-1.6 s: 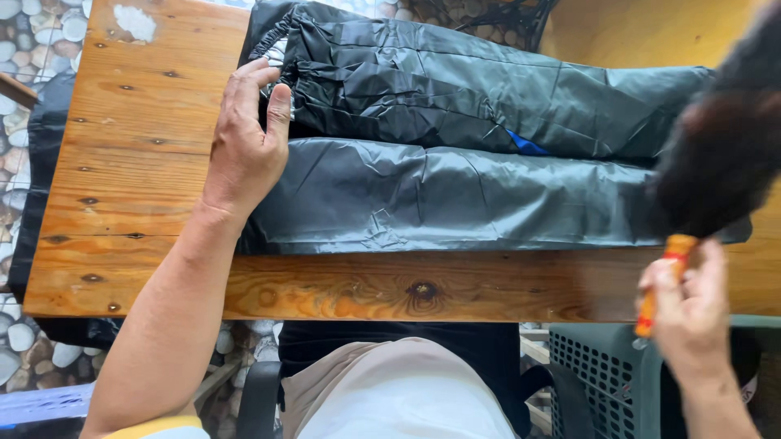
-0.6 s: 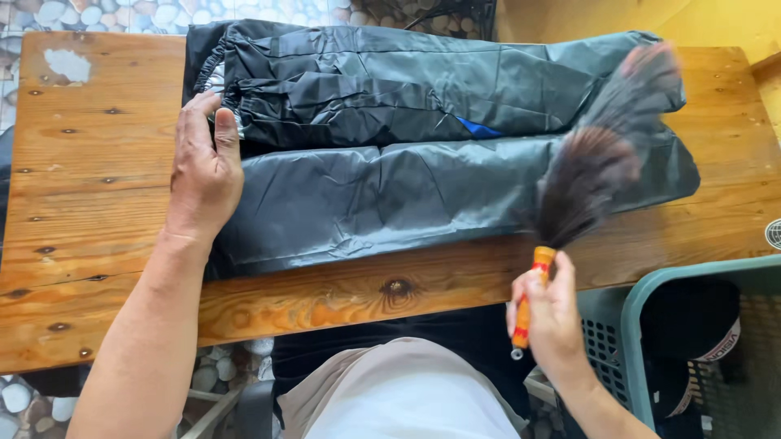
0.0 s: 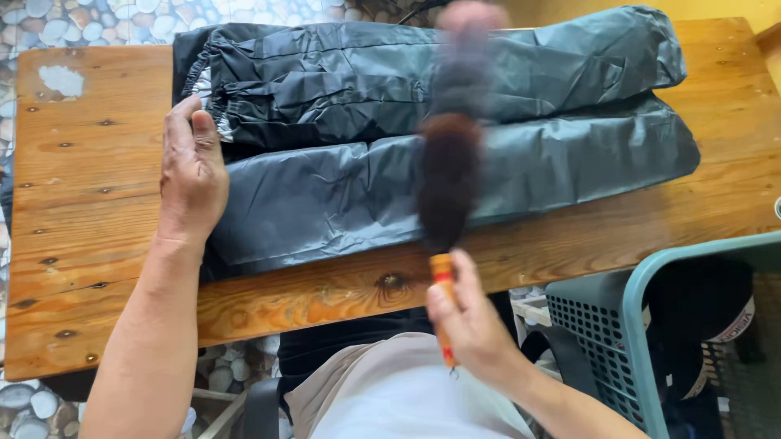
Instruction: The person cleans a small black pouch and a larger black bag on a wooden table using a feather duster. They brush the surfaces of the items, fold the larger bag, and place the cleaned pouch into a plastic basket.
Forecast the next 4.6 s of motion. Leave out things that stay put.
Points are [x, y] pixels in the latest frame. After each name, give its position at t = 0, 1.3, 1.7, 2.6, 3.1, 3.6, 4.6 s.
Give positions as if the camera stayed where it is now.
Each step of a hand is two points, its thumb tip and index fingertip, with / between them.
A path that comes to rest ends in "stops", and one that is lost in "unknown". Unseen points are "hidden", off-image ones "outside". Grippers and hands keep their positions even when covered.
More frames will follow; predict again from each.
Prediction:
feather duster with orange handle: [449, 177] [455, 167] [413, 200] [620, 154] [373, 210] [400, 203] [364, 234]
large black waterproof fabric bag: [415, 140] [415, 140] [438, 136] [444, 143] [451, 142] [451, 142] [459, 137]
left hand: [201, 120]/[198, 100] [246, 73]/[226, 41] [343, 98]/[336, 61] [408, 232]/[381, 179] [352, 250]/[339, 204] [351, 256]/[332, 211] [296, 15]/outside
right hand: [435, 296]/[443, 254] [487, 284]/[484, 244] [485, 295]/[474, 255] [573, 270]/[585, 235] [451, 319]/[449, 266] [466, 314]/[461, 266] [451, 343]/[439, 291]

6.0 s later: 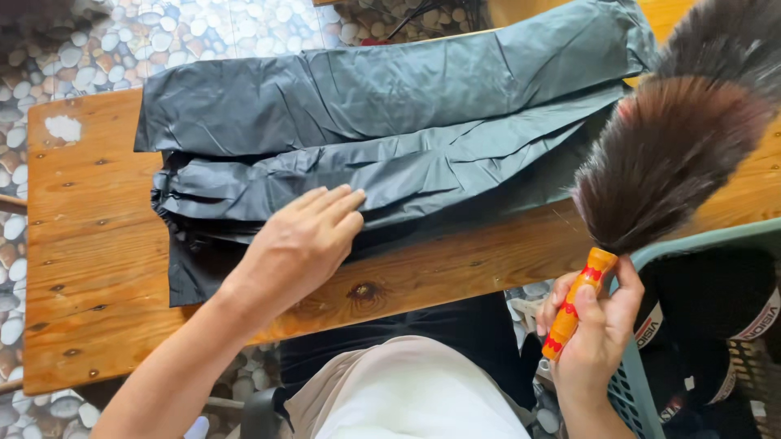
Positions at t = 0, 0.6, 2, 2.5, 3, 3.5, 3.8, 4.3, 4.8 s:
feather duster with orange handle: [659, 165] [423, 204] [441, 172] [319, 264] [489, 187] [501, 192] [494, 204] [470, 232] [413, 222]
large black waterproof fabric bag: [409, 146] [393, 155] [393, 155] [393, 155] [393, 155] [385, 155] [385, 153] [375, 155] [385, 152]
left hand: [347, 226]/[352, 224] [343, 269]/[317, 226] [332, 271]/[314, 238] [318, 282]/[318, 245] [309, 215]/[296, 193] [323, 161]/[336, 106] [338, 145]/[340, 100] [323, 65]/[320, 57] [330, 58]/[327, 55]
right hand: [582, 286]/[603, 251] [431, 324]/[438, 273] [475, 276]/[481, 235] [418, 351]/[404, 301] [496, 289]/[504, 256] [510, 297]/[514, 274] [509, 313]/[510, 290] [551, 342]/[541, 309] [476, 332]/[467, 303]

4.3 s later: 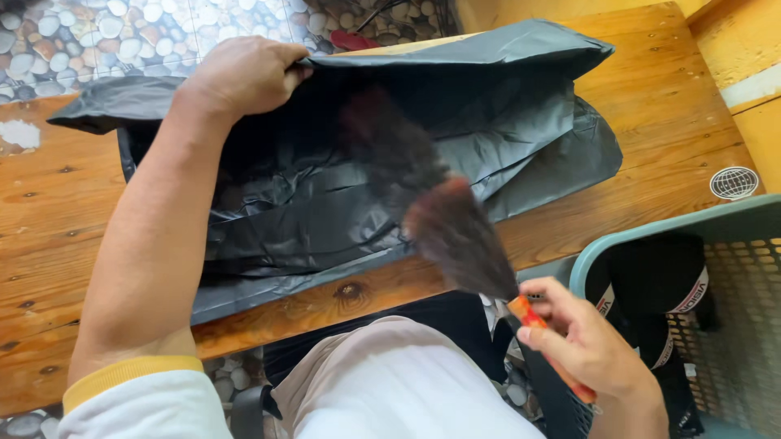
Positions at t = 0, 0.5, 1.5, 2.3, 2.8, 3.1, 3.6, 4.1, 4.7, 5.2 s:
feather duster with orange handle: [451, 232] [399, 224] [715, 208] [582, 155] [644, 140] [593, 134] [492, 135] [495, 99] [487, 136] [377, 124]
large black waterproof fabric bag: [360, 159] [368, 156] [362, 165] [364, 165] [339, 183] [342, 203] [367, 198] [366, 141] [356, 181] [360, 184]
left hand: [308, 70]/[303, 60] [314, 64]/[309, 59] [318, 125]/[310, 122] [303, 85]/[285, 55] [295, 121]/[291, 124] [328, 155]/[301, 132] [392, 112]/[365, 90] [371, 77]/[386, 69] [402, 168]/[417, 130] [391, 159]/[403, 147]
right hand: [525, 330]/[517, 300] [461, 324]/[451, 298] [665, 306]/[700, 289] [567, 265]/[581, 241] [612, 259]/[624, 235] [534, 245]/[546, 220] [444, 229]/[451, 214] [450, 198]/[454, 183] [529, 248]/[515, 206] [474, 116]/[467, 94]

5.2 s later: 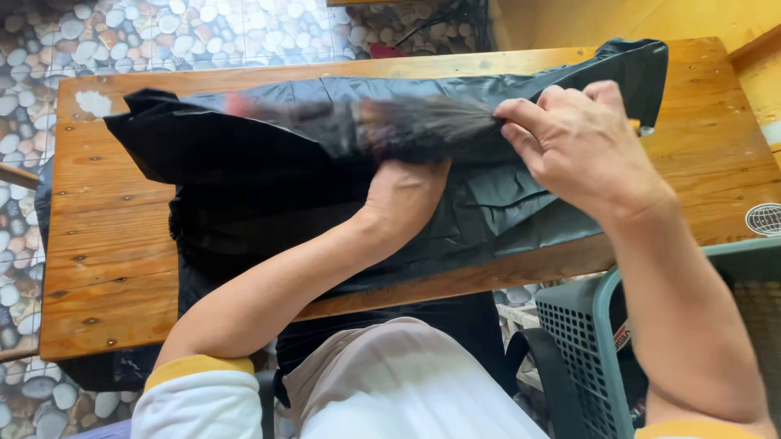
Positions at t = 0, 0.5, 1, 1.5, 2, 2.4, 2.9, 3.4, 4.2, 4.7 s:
feather duster with orange handle: [421, 128] [500, 141] [571, 153] [601, 152] [575, 118] [588, 91] [599, 64] [563, 85] [537, 159] [510, 153]
large black waterproof fabric bag: [397, 183] [398, 177] [409, 177] [409, 177] [400, 176] [403, 173] [405, 171] [407, 170] [407, 176] [396, 171]
left hand: [427, 164]/[440, 153] [389, 108]/[387, 62] [249, 103]/[228, 67] [230, 111]/[214, 74] [384, 272]/[375, 218] [346, 225]/[352, 229] [346, 205]/[349, 221] [312, 69]/[297, 40] [233, 79]/[213, 71] [314, 235]/[307, 198]

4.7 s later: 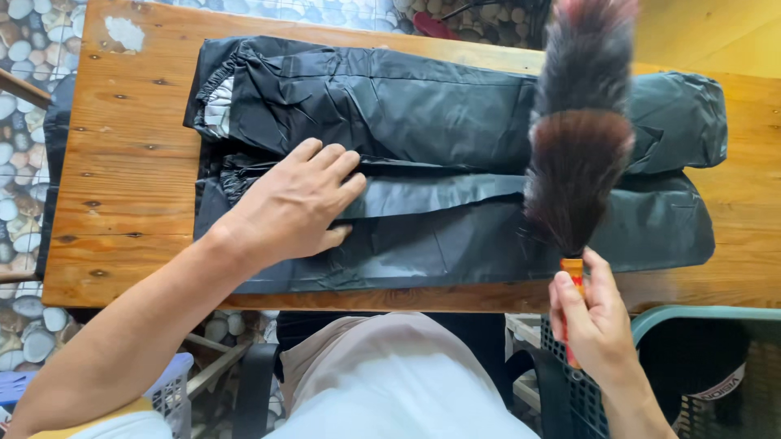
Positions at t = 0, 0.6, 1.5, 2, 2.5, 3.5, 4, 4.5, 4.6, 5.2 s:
feather duster with orange handle: [576, 173] [497, 212] [764, 192] [734, 161] [738, 165] [777, 167] outside [418, 217] [487, 197] [512, 175]
large black waterproof fabric bag: [449, 171] [450, 176] [452, 175] [452, 175] [450, 175] [455, 165] [455, 153] [447, 144] stops
left hand: [348, 225]/[348, 184] [312, 95]/[286, 66] [224, 133]/[246, 108] [180, 259]/[212, 223] [209, 322]/[228, 272] [165, 218]/[174, 216] [214, 89]/[190, 103] [217, 88]/[192, 95] [218, 88]/[193, 93] [363, 133]/[332, 75]
right hand: [559, 281]/[558, 252] [531, 302]/[536, 272] [711, 272]/[769, 247] [680, 264]/[726, 210] [674, 261]/[687, 219] [728, 238]/[731, 226] [735, 159]/[775, 132] [485, 306]/[475, 265] [524, 294]/[519, 248] [550, 269]/[553, 220]

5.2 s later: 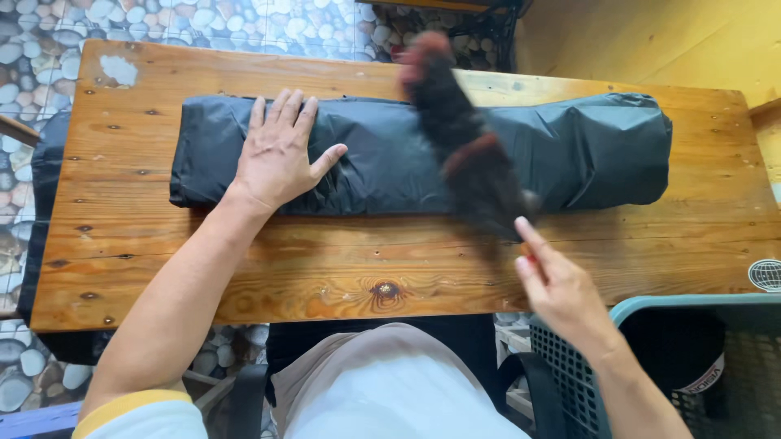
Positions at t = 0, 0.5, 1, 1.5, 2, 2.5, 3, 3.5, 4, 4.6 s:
feather duster with orange handle: [484, 180] [685, 138] [686, 148] stops
left hand: [344, 148]/[314, 98] [339, 148]/[310, 102] [337, 147]/[310, 103] [301, 119]/[263, 90] [280, 113]/[249, 95] [274, 112]/[252, 99] [273, 111]/[253, 99] [280, 112]/[255, 100] [287, 113]/[266, 98] [326, 103]/[300, 66]
right hand: [525, 264]/[525, 220] [670, 198]/[692, 192] [590, 142]/[612, 87] [565, 131]/[566, 113] [572, 128]/[571, 110] [577, 126]/[579, 120] [578, 125]/[580, 120] [579, 129]/[586, 125] [538, 124]/[547, 94] [508, 139]/[515, 113]

